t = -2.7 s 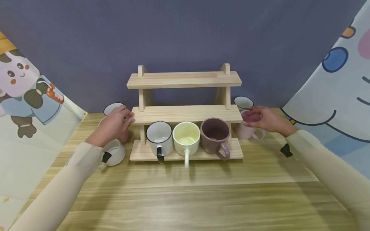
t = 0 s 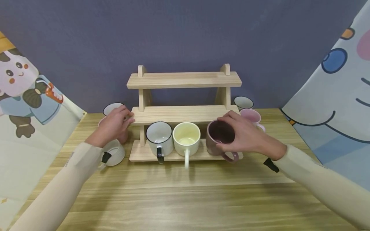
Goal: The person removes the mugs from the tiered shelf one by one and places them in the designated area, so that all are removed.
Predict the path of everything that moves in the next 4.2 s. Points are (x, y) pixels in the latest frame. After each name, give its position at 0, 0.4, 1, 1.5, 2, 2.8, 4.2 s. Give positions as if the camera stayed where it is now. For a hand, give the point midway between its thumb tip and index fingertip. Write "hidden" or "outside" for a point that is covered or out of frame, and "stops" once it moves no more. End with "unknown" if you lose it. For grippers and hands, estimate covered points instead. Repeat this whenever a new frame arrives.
dark purple mug: (220, 138) (244, 136) (262, 137) (257, 137) stops
left hand: (133, 118) (133, 119) (133, 118) (133, 119) (133, 119) (133, 119) (153, 122)
right hand: (220, 134) (244, 131) (262, 133) (260, 133) (261, 132) (255, 127) (237, 118)

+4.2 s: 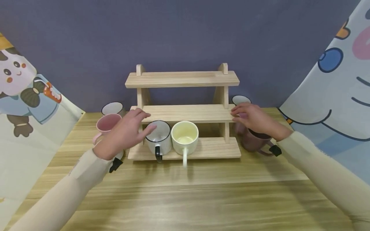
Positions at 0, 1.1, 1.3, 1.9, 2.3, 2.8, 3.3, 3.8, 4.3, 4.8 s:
white enamel mug with black handle: (158, 138) (153, 139) (144, 141) (120, 164) (113, 174) (109, 176) (105, 175) (102, 173) stops
left hand: (152, 121) (153, 136) (145, 138) (120, 160) (113, 172) (110, 174) (104, 176) (101, 174) (106, 163) (128, 129)

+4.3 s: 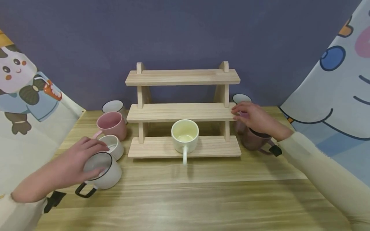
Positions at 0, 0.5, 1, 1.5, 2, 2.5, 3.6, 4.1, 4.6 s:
left hand: (106, 161) (128, 127) (132, 115) stops
right hand: (235, 116) (235, 116) (235, 116) (235, 116) (234, 116) (217, 115) (180, 134) (179, 135) (182, 138)

